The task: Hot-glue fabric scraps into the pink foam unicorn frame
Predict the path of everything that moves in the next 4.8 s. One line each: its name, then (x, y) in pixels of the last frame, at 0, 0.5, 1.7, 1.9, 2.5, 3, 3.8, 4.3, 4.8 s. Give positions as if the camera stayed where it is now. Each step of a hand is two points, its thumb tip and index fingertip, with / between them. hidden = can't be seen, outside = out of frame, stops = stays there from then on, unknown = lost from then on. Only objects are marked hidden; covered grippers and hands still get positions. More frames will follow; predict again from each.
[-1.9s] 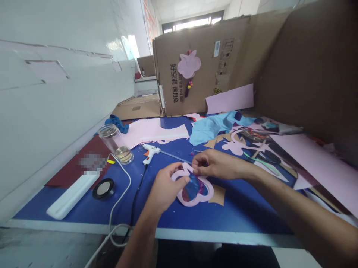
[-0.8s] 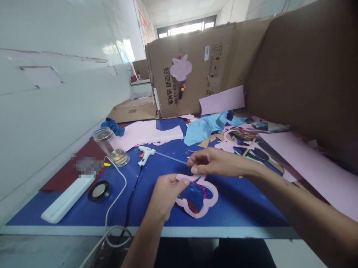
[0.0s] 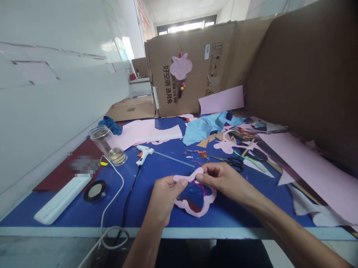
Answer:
pink foam frame with blue patterned fabric: (195, 194) (196, 196) (195, 195) (196, 194) (199, 196) (198, 197) (202, 205) (202, 205) (199, 202)
left hand: (191, 179)/(192, 181) (192, 181)/(193, 183) (191, 179)/(190, 181) (191, 179)/(190, 182) (195, 180)/(193, 184) (194, 182)/(193, 185) (201, 186)/(199, 191) (203, 186)/(200, 190) (198, 183)/(195, 187)
right hand: (194, 177)/(202, 183) (198, 174)/(202, 181) (202, 179)/(207, 186) (204, 179)/(209, 187) (203, 174)/(207, 180) (203, 176)/(201, 174) (214, 188)/(202, 177) (213, 189)/(206, 185) (207, 180)/(203, 178)

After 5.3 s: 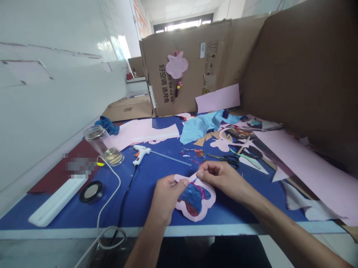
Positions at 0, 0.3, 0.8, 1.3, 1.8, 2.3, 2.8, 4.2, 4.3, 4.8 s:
pink foam frame with blue patterned fabric: (194, 197) (192, 197) (192, 197) (186, 191) (181, 190) (177, 196) (179, 196) stops
left hand: (192, 178)/(190, 183) (183, 173)/(184, 182) (180, 174)/(181, 180) (172, 189)/(178, 181) (170, 194)/(173, 180) (174, 177)/(172, 178) (177, 176)/(174, 183) (181, 179)/(178, 184) stops
right hand: (195, 174)/(200, 178) (195, 173)/(200, 178) (194, 172)/(198, 178) (189, 171)/(193, 175) (184, 170)/(187, 174) (178, 171)/(184, 177) (180, 171)/(185, 177) (182, 173)/(185, 177) (183, 172)/(186, 177) (183, 172)/(189, 177)

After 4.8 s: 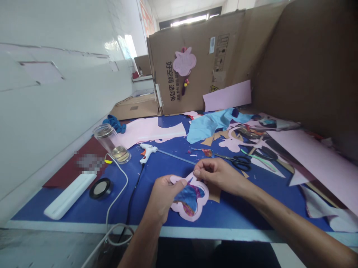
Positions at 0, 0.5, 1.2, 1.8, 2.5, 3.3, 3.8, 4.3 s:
pink foam frame with blue patterned fabric: (189, 198) (189, 199) (190, 198) (190, 199) (187, 195) stops
left hand: (191, 180)/(186, 186) (193, 181)/(188, 187) (184, 177)/(183, 182) (185, 177)/(182, 183) (180, 173)/(178, 176) (193, 202)/(193, 188) (191, 204)/(190, 187) (182, 215)/(176, 184)
right hand: (192, 172)/(197, 178) (192, 178)/(191, 182) (193, 179)/(194, 184) (190, 174)/(194, 184) (191, 173)/(195, 178) (193, 173)/(193, 178) (205, 169)/(199, 171) (203, 172)/(192, 171)

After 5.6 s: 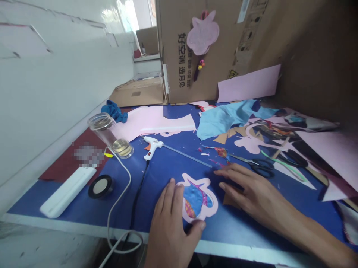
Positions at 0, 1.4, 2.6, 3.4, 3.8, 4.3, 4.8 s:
pink foam frame with blue patterned fabric: (195, 199) (198, 185) stops
left hand: (189, 218)/(182, 186) (177, 212)/(188, 200) (177, 197)/(179, 184) (177, 198)/(181, 181) (172, 210)/(187, 202) (171, 208)/(187, 200) (173, 208)/(188, 199)
right hand: (224, 183)/(214, 175) (230, 204)/(216, 194) (233, 188)/(217, 183) (229, 191)/(217, 182) (236, 205)/(217, 204) (235, 200)/(215, 197) (237, 198)/(217, 195)

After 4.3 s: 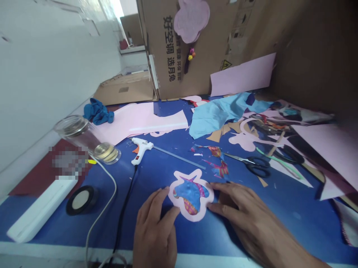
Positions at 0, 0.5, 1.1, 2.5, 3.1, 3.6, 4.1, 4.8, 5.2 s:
left hand: (161, 219)/(178, 208) (163, 219)/(180, 208) (163, 220)/(181, 210) (161, 218)/(172, 204) (162, 217)/(173, 201) (161, 216)/(173, 201) (168, 210)/(174, 193) stops
right hand: (230, 207)/(209, 205) (233, 204)/(211, 202) (226, 200)/(210, 193) (233, 193)/(212, 183) (228, 189)/(210, 181) (226, 190)/(209, 184) (227, 186)/(209, 178) (222, 186)/(205, 180) (222, 186)/(206, 180)

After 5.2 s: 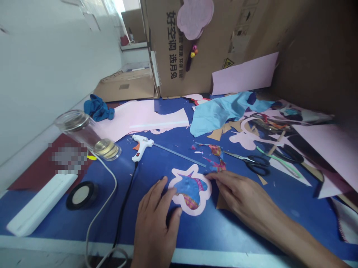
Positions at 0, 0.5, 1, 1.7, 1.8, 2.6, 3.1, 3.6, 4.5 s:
left hand: (171, 206)/(176, 190) (171, 205)/(176, 190) (172, 207)/(177, 189) (179, 210)/(179, 189) stops

